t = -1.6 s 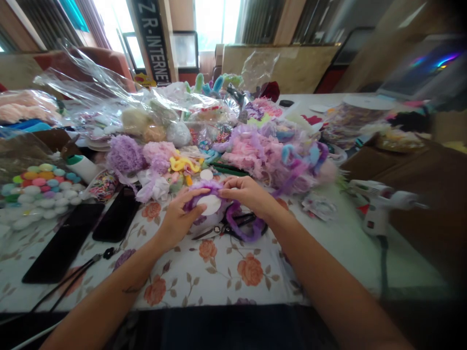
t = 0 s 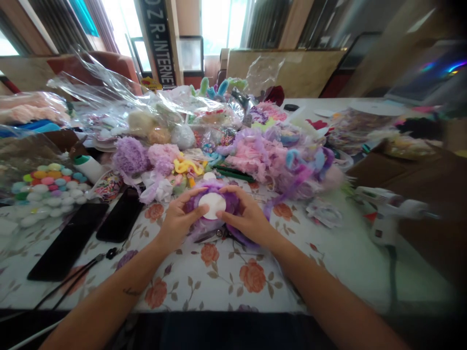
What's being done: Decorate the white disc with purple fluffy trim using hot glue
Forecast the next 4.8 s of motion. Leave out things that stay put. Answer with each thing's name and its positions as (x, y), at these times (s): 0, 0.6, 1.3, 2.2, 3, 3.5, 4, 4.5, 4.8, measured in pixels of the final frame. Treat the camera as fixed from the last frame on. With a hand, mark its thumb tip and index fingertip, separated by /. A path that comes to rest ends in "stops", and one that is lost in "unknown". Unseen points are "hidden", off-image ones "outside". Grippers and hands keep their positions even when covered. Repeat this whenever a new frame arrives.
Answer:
white disc with attached purple fluffy trim: (212, 205) (216, 207) (215, 213) (215, 215) (215, 215) (216, 208) (219, 205) (214, 216) (215, 212)
left hand: (208, 205)/(206, 189) (214, 209)/(212, 193) (214, 213)/(216, 197) (214, 215)/(215, 200) (215, 217)/(215, 201) (212, 210)/(206, 198) (210, 207)/(209, 194) (214, 221)/(219, 201) (213, 216)/(216, 197)
right hand: (218, 211)/(219, 193) (220, 210)/(224, 194) (219, 215)/(221, 200) (219, 217)/(221, 203) (218, 217)/(222, 203) (220, 210)/(227, 197) (221, 207)/(230, 194) (217, 220)/(223, 203) (219, 214)/(225, 199)

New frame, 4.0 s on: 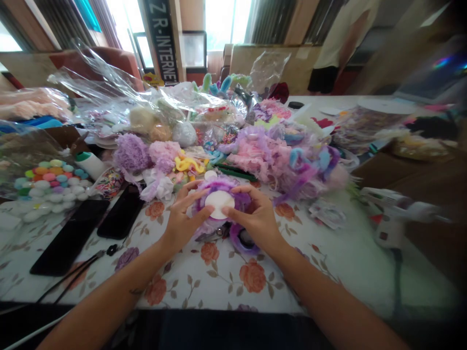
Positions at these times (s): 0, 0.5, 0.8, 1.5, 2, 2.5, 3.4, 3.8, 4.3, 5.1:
white disc with attached purple fluffy trim: (220, 204) (214, 215) (216, 211) (219, 203) (222, 201) (222, 205) (241, 196) (236, 201) (228, 217) (230, 210)
left hand: (211, 206)/(210, 192) (215, 219)/(220, 199) (214, 215)/(217, 196) (209, 206)/(202, 205) (212, 207)/(208, 198) (213, 210)/(215, 192) (232, 202)/(228, 193) (231, 208)/(229, 186) (229, 237)/(234, 199) (233, 225)/(228, 194)
right hand: (222, 206)/(231, 193) (218, 219)/(224, 202) (220, 213)/(226, 198) (221, 205)/(231, 192) (224, 205)/(236, 192) (224, 208)/(235, 196) (246, 200)/(254, 186) (239, 205)/(248, 192) (232, 222)/(239, 203) (233, 214)/(244, 197)

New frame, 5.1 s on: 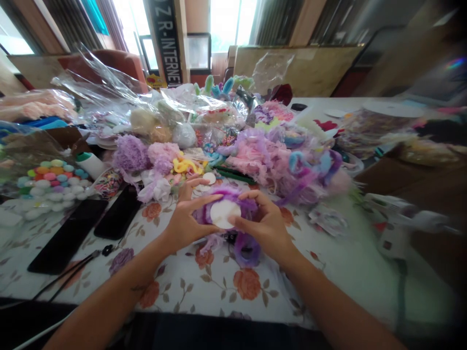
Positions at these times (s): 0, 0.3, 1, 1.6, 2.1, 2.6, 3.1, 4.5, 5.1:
left hand: (227, 229)/(223, 198) (223, 218)/(214, 201) (227, 226)/(221, 196) (224, 232)/(226, 209) (228, 227)/(221, 202) (225, 216)/(212, 208) (227, 219)/(215, 201) (228, 229)/(222, 202) (224, 217)/(213, 206)
right hand: (228, 218)/(240, 200) (232, 211)/(244, 197) (228, 217)/(240, 201) (223, 226)/(233, 209) (225, 222)/(236, 203) (233, 210)/(247, 197) (231, 211)/(246, 199) (226, 223)/(237, 203) (233, 211)/(246, 198)

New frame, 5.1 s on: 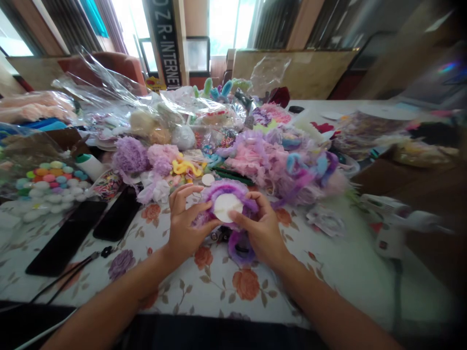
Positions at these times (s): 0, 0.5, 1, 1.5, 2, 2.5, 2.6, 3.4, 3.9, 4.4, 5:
white disc with attached purple fluffy trim: (228, 207) (223, 218) (220, 224) (217, 226) (220, 220) (222, 218) (224, 213) (228, 210) (222, 215) (217, 228) (224, 219)
left hand: (223, 218)/(213, 207) (226, 229)/(222, 202) (223, 235)/(221, 208) (221, 237)/(225, 212) (226, 232)/(221, 204) (225, 229)/(219, 203) (227, 225)/(217, 200) (200, 194)/(197, 182) (210, 199)/(216, 197) (215, 205)/(217, 195) (202, 205)/(213, 194)
right hand: (232, 211)/(245, 199) (224, 224)/(238, 206) (223, 230)/(233, 210) (221, 230)/(231, 212) (224, 226)/(234, 206) (224, 225)/(236, 205) (227, 219)/(240, 200) (233, 211)/(241, 192) (228, 217)/(234, 191) (222, 229)/(224, 197) (228, 218)/(233, 191)

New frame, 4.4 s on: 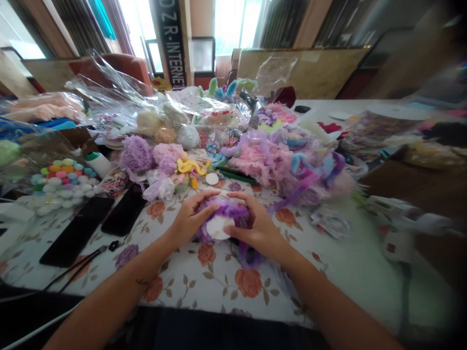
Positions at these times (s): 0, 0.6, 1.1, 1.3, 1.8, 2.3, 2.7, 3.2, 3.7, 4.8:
white disc with attached purple fluffy trim: (220, 226) (227, 217) (232, 209) (234, 203) (228, 209) (229, 209) (231, 210) (227, 214) (224, 223) (219, 199)
left hand: (219, 204)/(221, 194) (206, 203)/(217, 192) (214, 207)/(219, 208) (216, 211)/(222, 211) (212, 216)/(223, 192) (207, 216)/(222, 205) (219, 223)/(225, 203) (240, 258)/(254, 254) (221, 227)/(222, 196) (214, 206)/(199, 178)
right hand: (225, 227)/(227, 196) (231, 216)/(236, 189) (236, 208)/(244, 185) (239, 202)/(248, 185) (232, 211)/(241, 187) (233, 212)/(246, 186) (236, 214)/(245, 191) (232, 220)/(237, 192) (228, 225)/(228, 191) (199, 275)/(224, 276)

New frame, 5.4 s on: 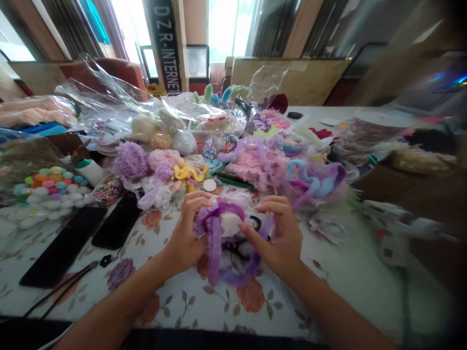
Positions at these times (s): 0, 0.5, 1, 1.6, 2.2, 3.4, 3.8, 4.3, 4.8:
white disc with attached purple fluffy trim: (228, 223) (232, 225) (236, 225) (235, 226) (249, 205) (234, 207) (231, 210) (229, 214) (230, 214)
left hand: (220, 229)/(213, 205) (218, 231)/(230, 215) (222, 234)/(231, 214) (225, 239)/(229, 212) (190, 200)/(194, 198) (215, 225)/(219, 226) (209, 217)/(207, 213) (206, 212)/(209, 214) (206, 212)/(210, 221)
right hand: (242, 220)/(255, 210) (232, 225)/(240, 197) (234, 227)/(246, 196) (234, 229)/(248, 197) (253, 204)/(260, 186) (241, 208)/(239, 200) (236, 214)/(235, 204) (231, 220)/(232, 201) (230, 219)/(233, 202)

